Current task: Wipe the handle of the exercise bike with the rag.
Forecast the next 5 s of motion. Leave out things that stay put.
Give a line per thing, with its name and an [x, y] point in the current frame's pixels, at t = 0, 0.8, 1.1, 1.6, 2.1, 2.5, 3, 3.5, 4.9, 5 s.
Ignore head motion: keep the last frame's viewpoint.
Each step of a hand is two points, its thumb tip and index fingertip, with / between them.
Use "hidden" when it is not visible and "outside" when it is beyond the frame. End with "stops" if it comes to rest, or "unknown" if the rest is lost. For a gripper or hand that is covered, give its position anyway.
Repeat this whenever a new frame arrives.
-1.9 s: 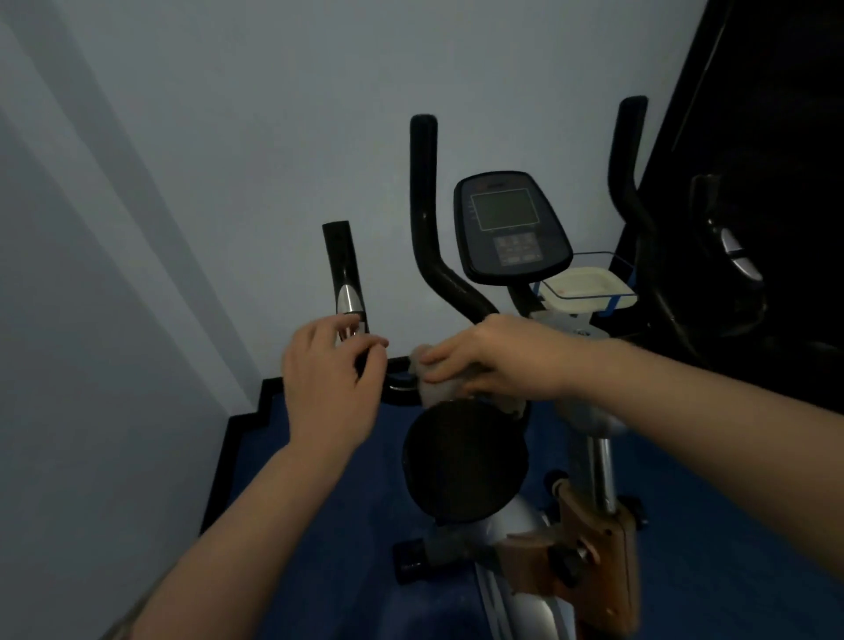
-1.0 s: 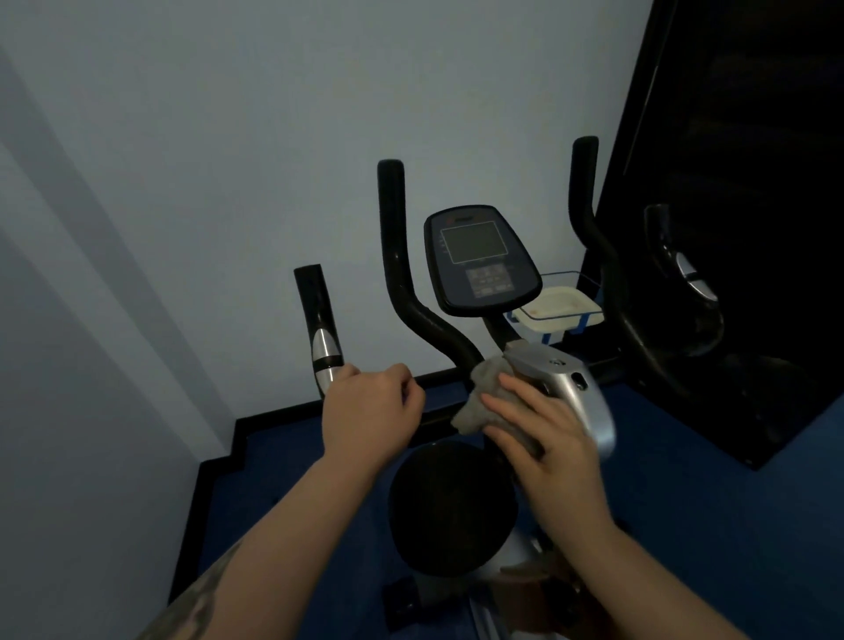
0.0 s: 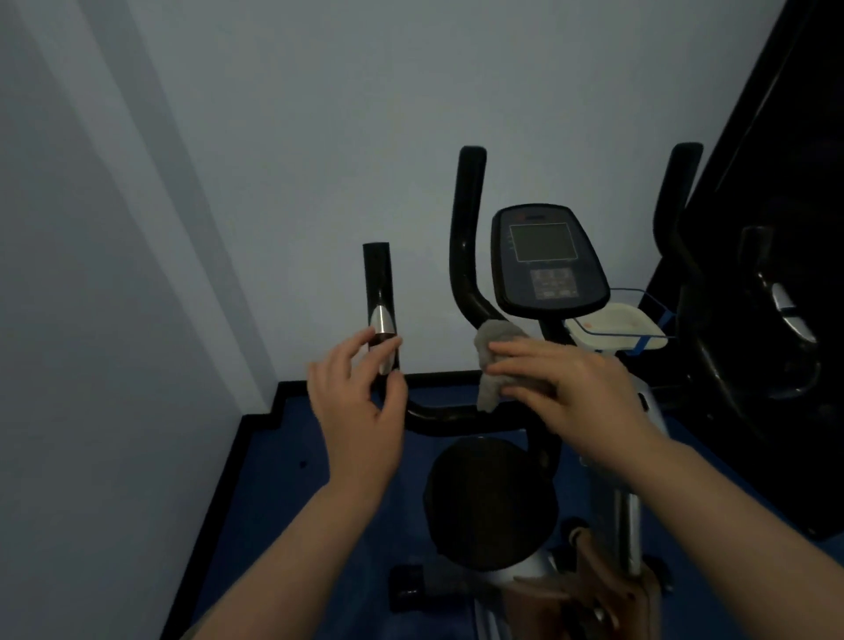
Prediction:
grey rag: [496, 359] [399, 341] [376, 350] [391, 282] [384, 256] [376, 265] [389, 285] [385, 293] [392, 384] [395, 388]
left hand: [395, 368]/[397, 338] [353, 329]/[369, 316] [346, 314]/[369, 307] [366, 259]/[380, 235] [361, 283]/[363, 250] [332, 277]/[358, 258] [340, 297]/[369, 282] [325, 286]/[362, 283] [358, 355]/[380, 332] [360, 359]/[381, 334]
right hand: [501, 393]/[485, 365] [381, 330]/[396, 323] [366, 350]/[370, 339] [380, 276]/[402, 272] [370, 267]/[383, 230] [377, 238]/[375, 240] [374, 277]/[389, 259] [366, 300]/[400, 270] [373, 393]/[393, 391] [378, 400]/[388, 391]

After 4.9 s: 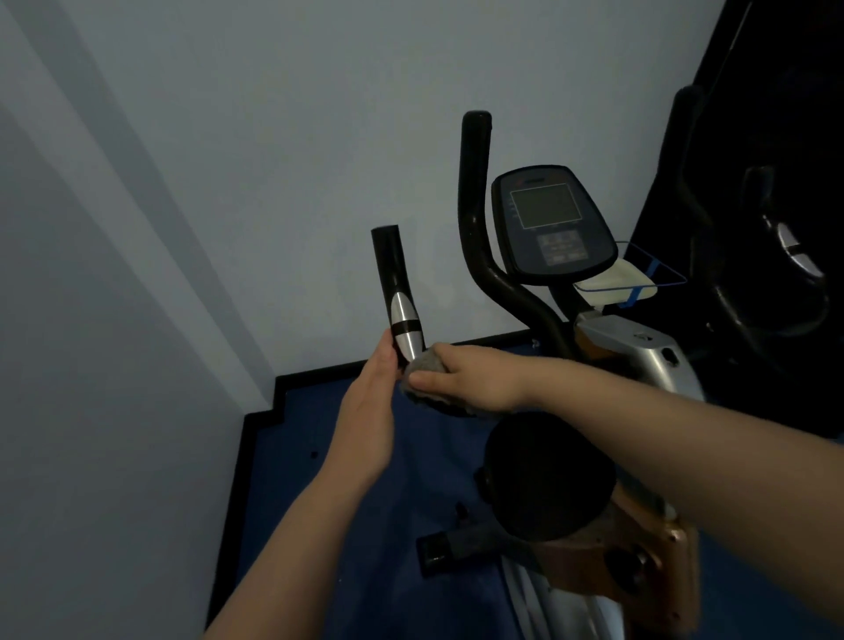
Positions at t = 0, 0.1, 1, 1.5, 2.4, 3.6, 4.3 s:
grey rag: [422, 371] [425, 374] [577, 314] [559, 371] [575, 433] [497, 434] [589, 447]
left hand: [389, 347]/[403, 319] [392, 350]/[404, 322] [496, 361]/[474, 394] [482, 359]/[465, 398] [475, 361]/[455, 405] [472, 360]/[462, 390] [464, 363]/[447, 404]
right hand: [405, 382]/[423, 377] [411, 389]/[416, 378] [571, 332]/[553, 280] [562, 406]/[541, 366] [563, 442]/[566, 399] [483, 433]/[495, 384] [577, 468]/[590, 419]

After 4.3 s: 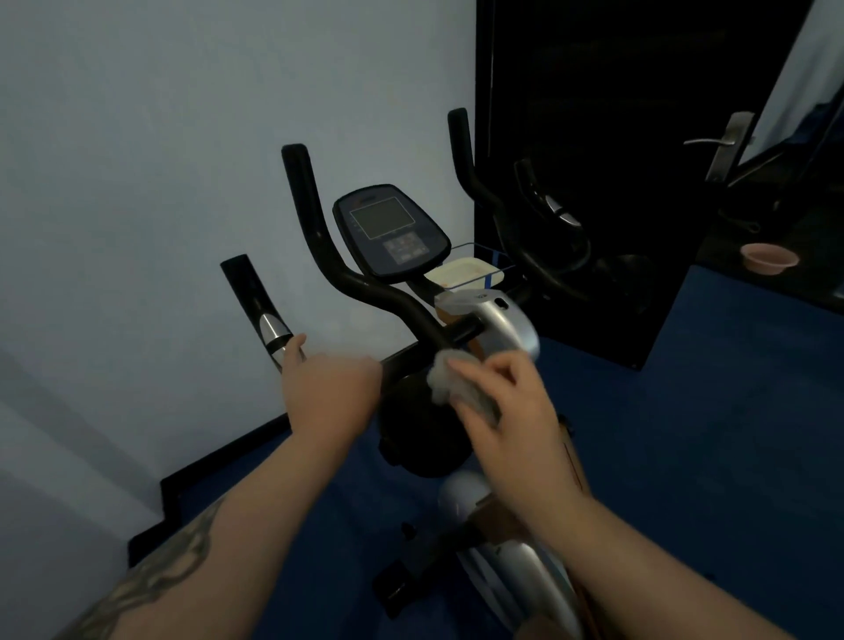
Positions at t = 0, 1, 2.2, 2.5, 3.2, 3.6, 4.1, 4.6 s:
grey rag: [456, 380] [453, 313] [438, 322] [444, 339] [394, 307] [367, 289] [349, 275] [343, 268]
left hand: [345, 358]/[342, 401] [339, 389]/[341, 381] [343, 383]/[342, 373] [364, 355]/[355, 373] [359, 365]/[342, 393] [362, 323]/[343, 360] [316, 292]/[312, 331] [316, 299]/[310, 333]
right hand: [454, 400]/[449, 357] [449, 320]/[450, 320] [431, 330]/[423, 298] [442, 354]/[431, 324] [399, 321]/[378, 298] [370, 298]/[356, 279] [353, 288]/[343, 272] [341, 274]/[331, 260]

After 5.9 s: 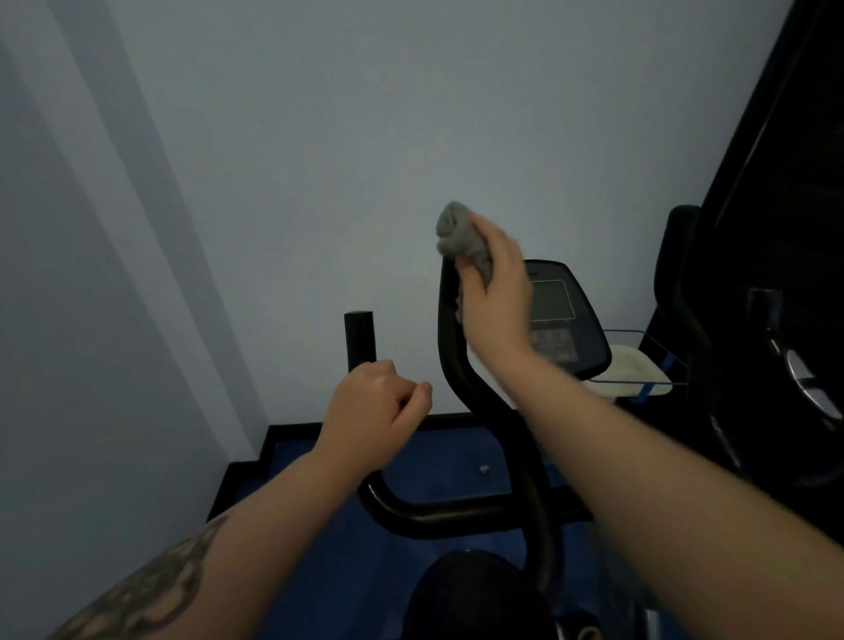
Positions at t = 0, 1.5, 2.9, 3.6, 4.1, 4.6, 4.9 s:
grey rag: [462, 240] [452, 335] [501, 389] [476, 391] [543, 440] [563, 468] [575, 498]
left hand: [423, 378]/[400, 422] [420, 378]/[397, 420] [412, 379]/[399, 424] [412, 382]/[397, 426] [412, 384]/[396, 427] [417, 426]/[443, 473] [454, 527]/[479, 533]
right hand: [462, 258]/[463, 222] [452, 338]/[439, 323] [503, 395]/[487, 366] [478, 413]/[459, 375] [547, 440]/[533, 404] [563, 476]/[563, 457] [570, 490]/[561, 467]

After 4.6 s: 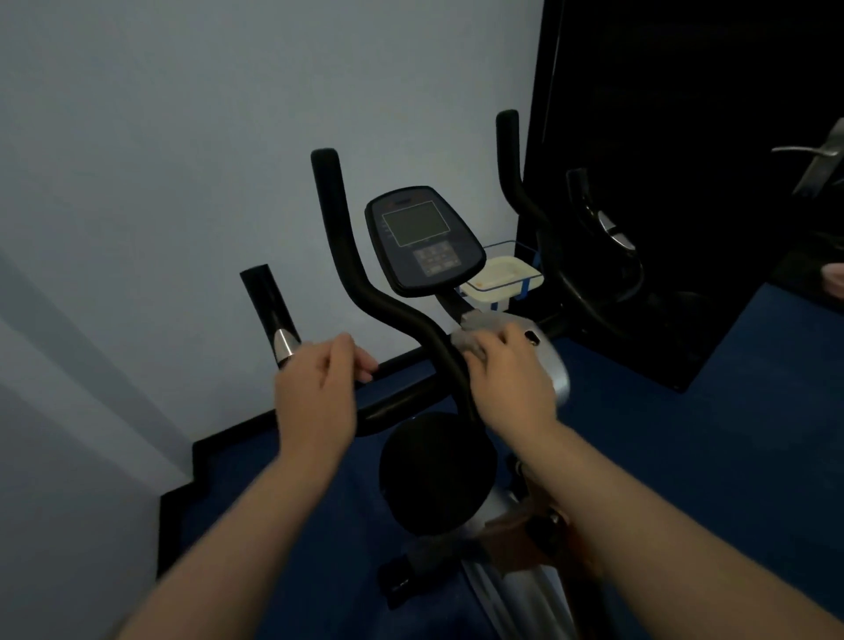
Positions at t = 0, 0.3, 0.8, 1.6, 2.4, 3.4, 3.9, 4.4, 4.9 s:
grey rag: [468, 340] [477, 348] [430, 437] [423, 491] [419, 470] [499, 428] [450, 382] [491, 393] [493, 422]
left hand: [343, 340]/[376, 369] [398, 408]/[418, 402] [391, 428]/[417, 420] [372, 438]/[410, 419] [372, 440]/[411, 421] [407, 405]/[426, 422] [405, 414]/[428, 422] stops
right hand: [469, 345]/[467, 334] [472, 343]/[463, 330] [433, 466]/[424, 425] [413, 480]/[401, 448] [414, 505]/[405, 481] [498, 383]/[485, 368] [443, 389]/[436, 363] [485, 386]/[489, 368] [483, 412]/[484, 397]

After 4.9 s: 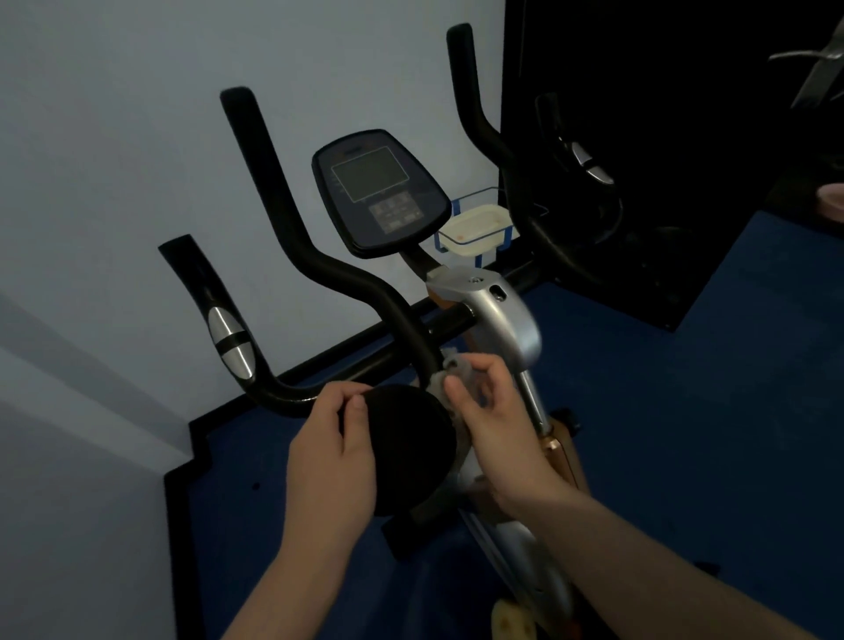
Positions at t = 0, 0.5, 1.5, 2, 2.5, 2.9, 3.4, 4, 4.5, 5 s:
grey rag: [456, 389] [419, 308] [309, 374] [283, 385] [247, 359] [224, 337] [202, 298] [161, 251] [157, 252] [193, 297]
left hand: [355, 392]/[382, 391] [356, 395]/[383, 393] [225, 355]/[240, 339] [217, 373]/[234, 328] [180, 254]/[195, 225] [177, 262]/[193, 228] [158, 256]/[193, 228] [137, 277]/[153, 234] [131, 253]/[147, 246] [163, 245]/[182, 232]
right hand: [444, 380]/[446, 363] [424, 317]/[406, 290] [313, 381]/[279, 350] [260, 428]/[276, 374] [230, 373]/[245, 337] [209, 347]/[232, 304] [177, 298]/[231, 257] [161, 256]/[151, 223] [144, 221]/[154, 225] [178, 287]/[220, 296]

